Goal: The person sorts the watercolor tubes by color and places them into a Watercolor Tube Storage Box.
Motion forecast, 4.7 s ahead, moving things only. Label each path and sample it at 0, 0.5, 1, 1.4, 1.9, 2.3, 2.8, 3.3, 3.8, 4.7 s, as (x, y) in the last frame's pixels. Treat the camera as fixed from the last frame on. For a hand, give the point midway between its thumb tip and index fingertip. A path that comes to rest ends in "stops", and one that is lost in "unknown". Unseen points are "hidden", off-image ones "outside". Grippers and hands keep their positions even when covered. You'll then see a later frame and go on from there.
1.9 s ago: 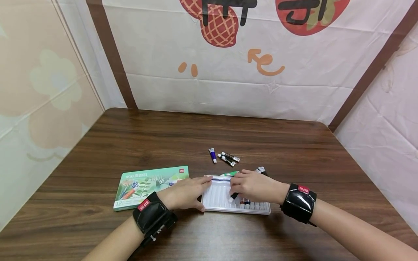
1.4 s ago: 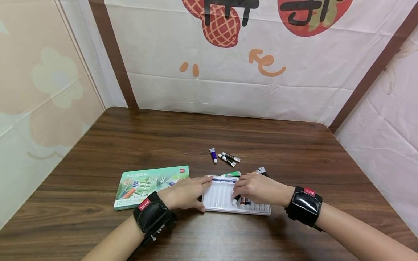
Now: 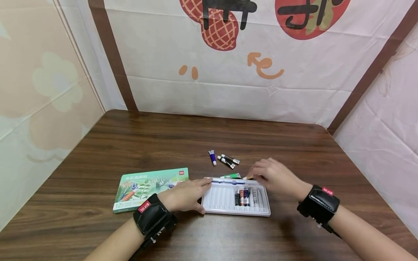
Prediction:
black paint tube: (265, 177) (267, 178) (269, 178) (267, 179) (261, 171) (234, 191) (232, 200) stops
right hand: (242, 179) (257, 179) (260, 179) (259, 181) (252, 173) (226, 196) (223, 206) (222, 205) (215, 165) (217, 166)

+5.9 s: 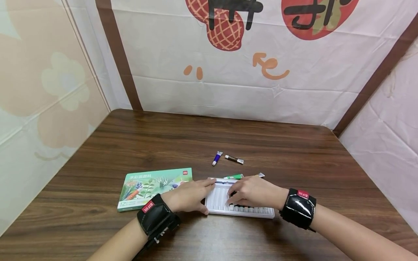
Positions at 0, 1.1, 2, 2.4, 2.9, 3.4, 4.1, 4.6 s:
yellow ochre paint tube: (257, 177) (257, 177) (255, 176) (251, 171) (230, 197) (228, 202) stops
right hand: (222, 204) (222, 204) (246, 178) (242, 173) (221, 196) (219, 202) stops

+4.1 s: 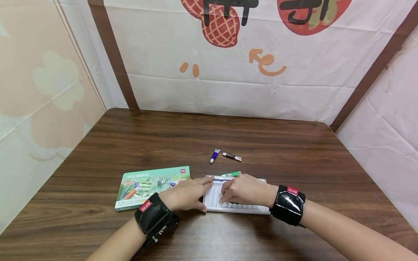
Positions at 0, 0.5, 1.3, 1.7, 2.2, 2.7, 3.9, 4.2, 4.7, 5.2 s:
dark brown paint tube: (232, 157) (232, 157) (232, 157) (231, 157) (233, 164) (232, 163) (220, 199) stops
right hand: (214, 202) (214, 202) (213, 196) (222, 157) (225, 163) (224, 165) (210, 200) (209, 203) (209, 197) (206, 158)

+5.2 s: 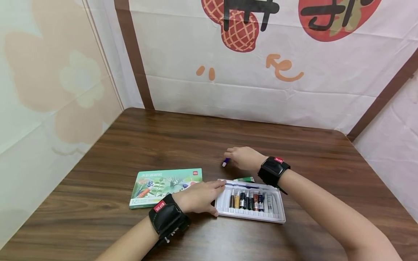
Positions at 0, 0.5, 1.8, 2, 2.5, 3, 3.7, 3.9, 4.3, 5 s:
violet-blue paint tube: (227, 161) (234, 167) (229, 202) stops
right hand: (220, 161) (226, 166) (219, 201) (219, 202) (221, 202) (219, 203) (237, 179) (236, 177) (238, 172) (235, 176)

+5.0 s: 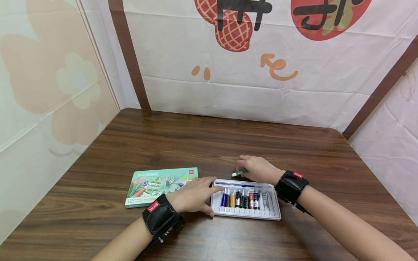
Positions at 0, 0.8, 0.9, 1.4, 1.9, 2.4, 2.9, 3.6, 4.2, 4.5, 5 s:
bright green paint tube: (240, 172) (218, 201) stops
left hand: (211, 200) (208, 195) (208, 195) (208, 195) (208, 195) (208, 196) (217, 205) (213, 201) (218, 205) (224, 205) (225, 208)
right hand: (230, 175) (211, 197) (211, 198) (209, 201) (210, 199) (216, 193) (239, 194) (244, 204) (244, 204) (239, 200) (236, 203)

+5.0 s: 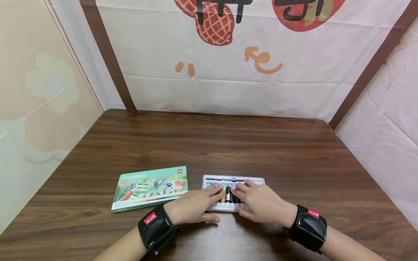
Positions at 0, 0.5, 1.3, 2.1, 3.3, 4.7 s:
dark green paint tube: (237, 196) (237, 196) (237, 196) (237, 196) (237, 196) (256, 174)
black paint tube: (233, 195) (233, 195) (233, 195) (233, 195) (233, 195) (252, 173)
black paint tube with white label: (228, 195) (228, 195) (228, 195) (228, 195) (228, 195) (248, 173)
yellow ochre paint tube: (223, 197) (223, 197) (223, 197) (223, 197) (223, 197) (243, 174)
dark brown paint tube: (218, 195) (218, 195) (218, 195) (218, 195) (218, 195) (240, 173)
violet-blue paint tube: (213, 196) (213, 196) (213, 196) (213, 196) (213, 196) (235, 173)
white plastic paint tray: (234, 194) (234, 194) (234, 194) (234, 194) (235, 194) (254, 173)
mint green watercolor box sleeve: (151, 188) (151, 188) (151, 188) (151, 188) (162, 185) (202, 170)
left hand: (214, 205) (217, 206) (206, 203) (203, 203) (139, 185) (179, 168)
right hand: (225, 199) (222, 199) (244, 195) (245, 198) (239, 191) (256, 173)

